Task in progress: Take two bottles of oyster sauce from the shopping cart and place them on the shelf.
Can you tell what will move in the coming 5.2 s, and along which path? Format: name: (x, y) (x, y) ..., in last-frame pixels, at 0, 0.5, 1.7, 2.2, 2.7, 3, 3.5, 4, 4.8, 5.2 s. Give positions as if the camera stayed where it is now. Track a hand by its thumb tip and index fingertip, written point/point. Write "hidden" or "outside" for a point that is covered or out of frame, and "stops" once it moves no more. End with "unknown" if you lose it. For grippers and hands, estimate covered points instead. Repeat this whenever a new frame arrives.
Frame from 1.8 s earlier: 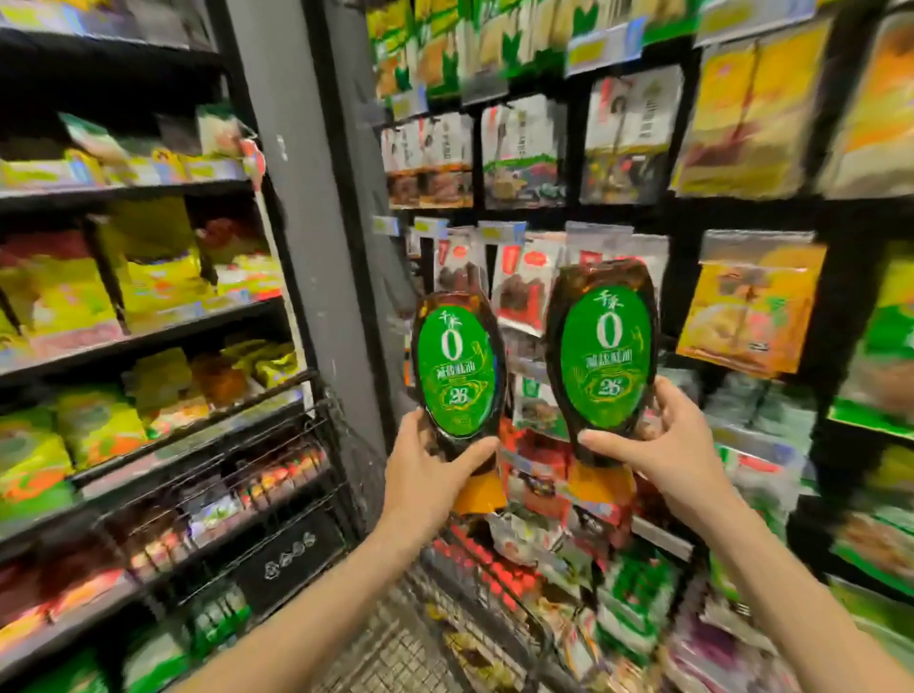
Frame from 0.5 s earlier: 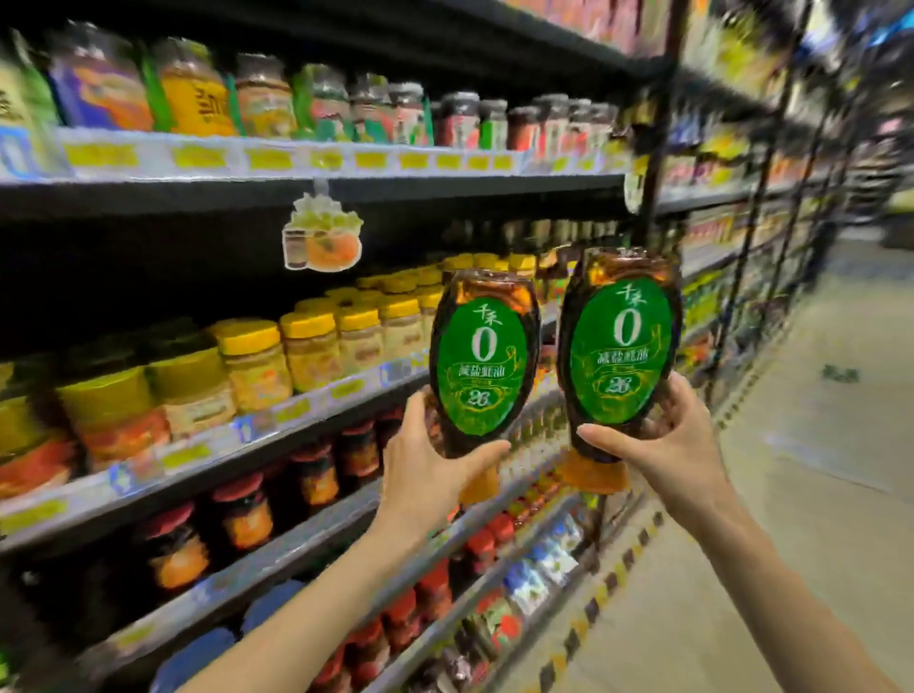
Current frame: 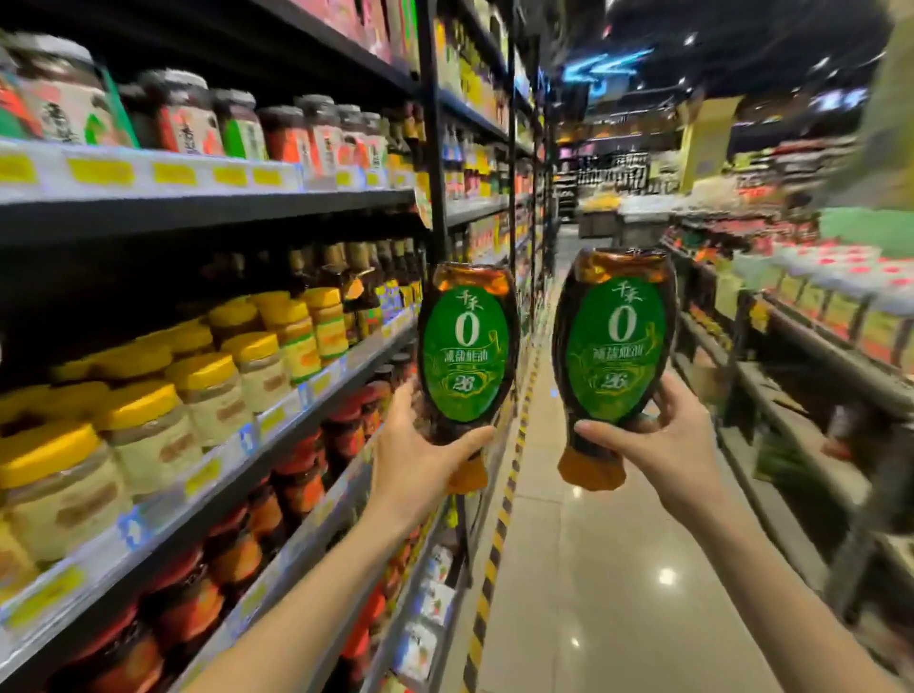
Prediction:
green-label oyster sauce squeeze bottle: (467, 366) (589, 301) (500, 245) (479, 245) (460, 261) (450, 265) (442, 264) (439, 266) (443, 263) (448, 261)
green-label oyster sauce squeeze bottle: (614, 357) (683, 292) (551, 234) (514, 231) (481, 247) (466, 249) (447, 261) (436, 271) (433, 273) (446, 263)
left hand: (493, 437)/(441, 385) (609, 344)/(572, 310) (512, 265)/(488, 248) (492, 262)/(468, 249) (474, 278)/(453, 264) (465, 281)/(444, 269) (464, 278)/(428, 272) (454, 285)/(433, 269) (457, 281)/(441, 267) (463, 275)/(441, 265)
right hand: (575, 434)/(607, 372) (651, 344)/(684, 304) (538, 260)/(547, 242) (507, 256)/(510, 237) (479, 270)/(478, 253) (465, 271)/(466, 251) (445, 282)/(443, 261) (439, 288)/(430, 271) (439, 290)/(424, 274) (458, 259)/(442, 254)

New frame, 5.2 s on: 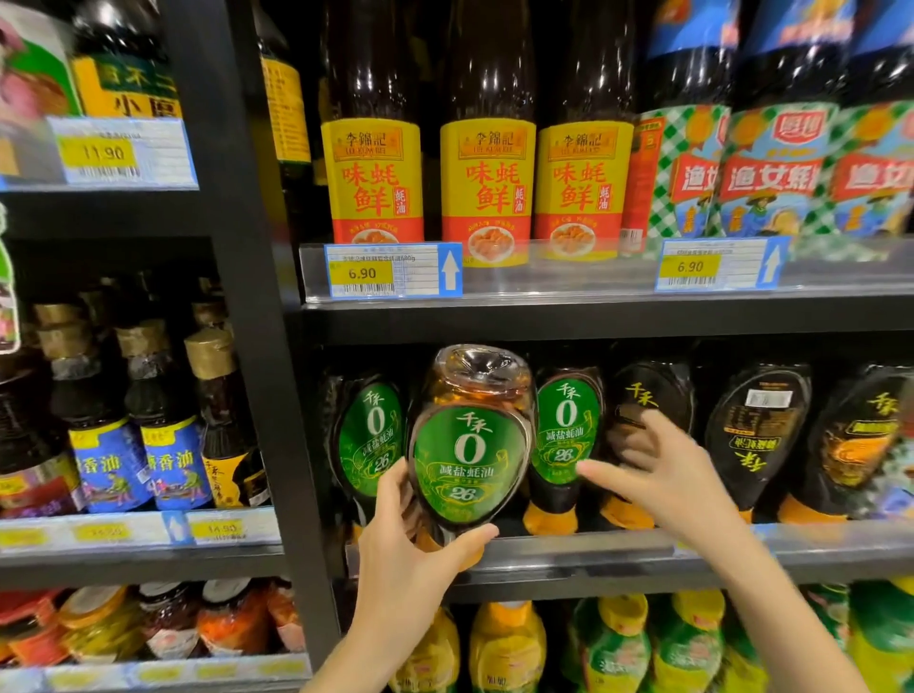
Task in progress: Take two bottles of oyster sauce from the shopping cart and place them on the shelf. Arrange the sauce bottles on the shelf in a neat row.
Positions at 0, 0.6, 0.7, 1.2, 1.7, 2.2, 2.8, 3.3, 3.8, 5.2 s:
green-label oyster sauce squeeze bottle: (470, 454) (479, 440) (475, 446) (462, 443) (467, 434) (466, 440) (468, 439) (469, 439) (469, 442) hidden
left hand: (504, 538)/(433, 453) (508, 499)/(455, 438) (506, 496)/(445, 440) (493, 488)/(425, 454) (494, 481)/(429, 455) (500, 480)/(408, 401) (496, 486)/(420, 418) (496, 487)/(421, 415) (494, 509)/(423, 427) outside
right hand: (574, 466)/(604, 409) (496, 429)/(506, 337) (495, 435)/(499, 352) (471, 416)/(483, 344) (482, 403)/(511, 401) (559, 449)/(607, 386) (532, 489)/(604, 395) (533, 485)/(606, 397) (551, 507)/(605, 414) outside

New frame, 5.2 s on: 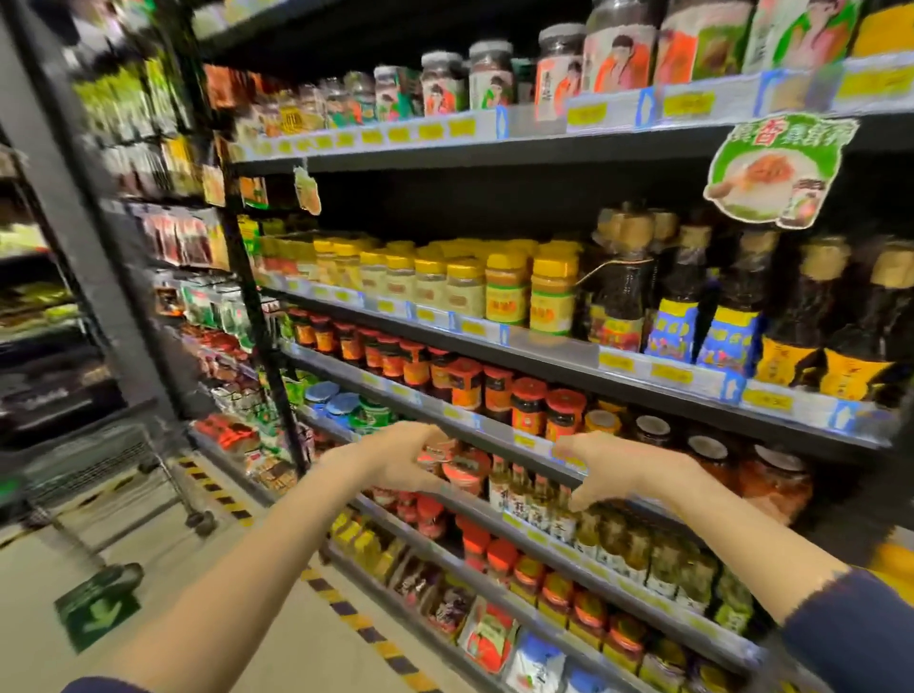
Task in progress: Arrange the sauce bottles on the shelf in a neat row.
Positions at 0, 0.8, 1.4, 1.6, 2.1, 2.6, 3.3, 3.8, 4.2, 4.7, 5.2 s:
left hand: (450, 476)/(452, 426) (478, 314)/(487, 265) (494, 302)/(509, 242) (487, 318)/(509, 251) (494, 320)/(513, 255) (490, 313)/(507, 246) (410, 302)/(420, 247) (421, 302)/(435, 256) (433, 299)/(447, 255) (429, 303)/(444, 256) (382, 288)/(388, 242)
right hand: (562, 498)/(545, 440) (533, 322)/(523, 273) (539, 310)/(539, 246) (540, 315)/(542, 251) (550, 320)/(551, 259) (541, 319)/(546, 256) (466, 309)/(461, 255) (471, 322)/(469, 268) (480, 324)/(481, 274) (472, 315)/(476, 268) (421, 292)/(424, 251)

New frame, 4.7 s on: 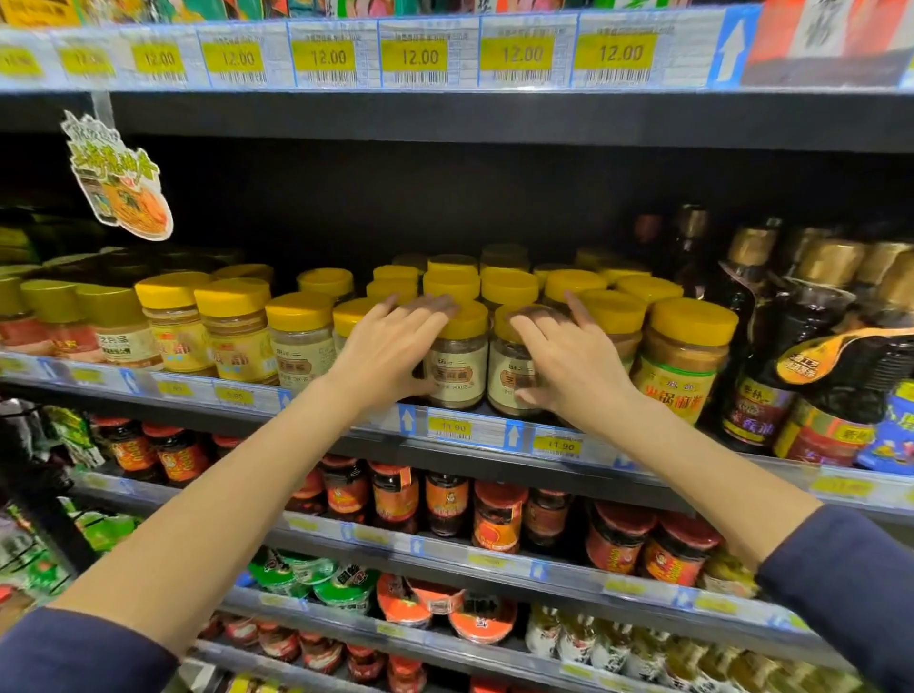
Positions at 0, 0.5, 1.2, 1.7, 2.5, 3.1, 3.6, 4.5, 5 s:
left hand: (429, 390)/(447, 307) (335, 377)/(335, 286) (283, 381)/(306, 302) (307, 377)/(328, 297) (217, 350)/(238, 253) (158, 363)/(173, 273) (173, 356)/(182, 283) (80, 351)/(78, 263) (48, 344)/(55, 267)
right hand: (525, 407)/(523, 328) (426, 380)/(418, 303) (378, 395)/(379, 314) (394, 397)/(392, 323) (293, 363)/(298, 277) (235, 369)/(234, 281) (260, 382)/(266, 298) (145, 349)/(144, 265) (119, 358)/(110, 283)

